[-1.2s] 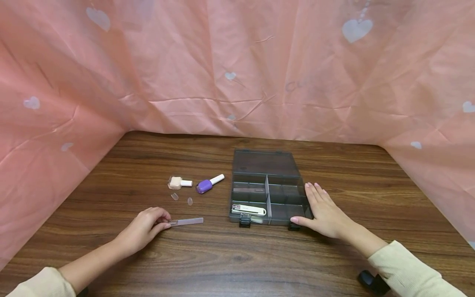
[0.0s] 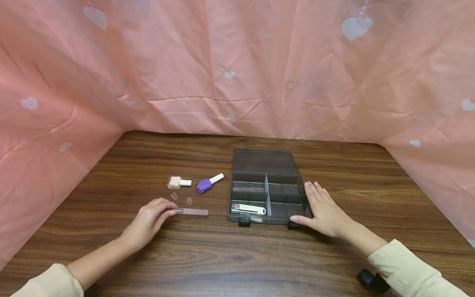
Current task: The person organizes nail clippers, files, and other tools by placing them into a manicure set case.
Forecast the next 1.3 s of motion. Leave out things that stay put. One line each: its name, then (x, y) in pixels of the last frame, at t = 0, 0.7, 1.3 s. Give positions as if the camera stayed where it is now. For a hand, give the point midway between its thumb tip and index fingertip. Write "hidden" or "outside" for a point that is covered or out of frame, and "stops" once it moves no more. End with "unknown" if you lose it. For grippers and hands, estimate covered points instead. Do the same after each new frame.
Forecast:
translucent nail file: (191, 212) (204, 201) hidden
left hand: (180, 211) (191, 201) unknown

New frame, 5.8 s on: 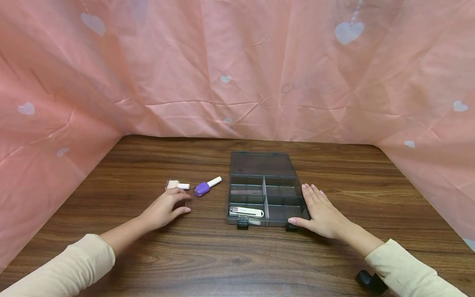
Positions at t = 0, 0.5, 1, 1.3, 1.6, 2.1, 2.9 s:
clear false nail tip: (188, 204) (188, 204) (189, 205) (190, 204) (189, 205) (193, 204) (221, 202)
left hand: (195, 204) (192, 207) (191, 206) (192, 207) (191, 207) (195, 205) (222, 204)

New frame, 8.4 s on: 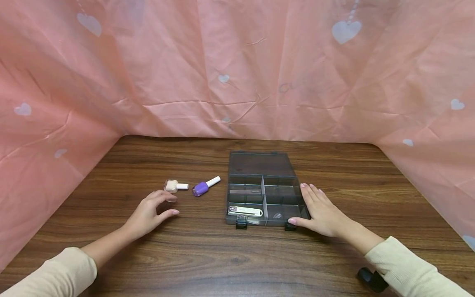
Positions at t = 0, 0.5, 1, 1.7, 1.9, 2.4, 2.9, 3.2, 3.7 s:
clear false nail tip: (171, 200) (171, 200) (170, 200) (171, 200) (172, 200) (175, 203) (183, 200) (190, 201) (202, 201)
left hand: (181, 207) (175, 203) (173, 202) (172, 202) (172, 203) (177, 204) (185, 202) (191, 203) (204, 203)

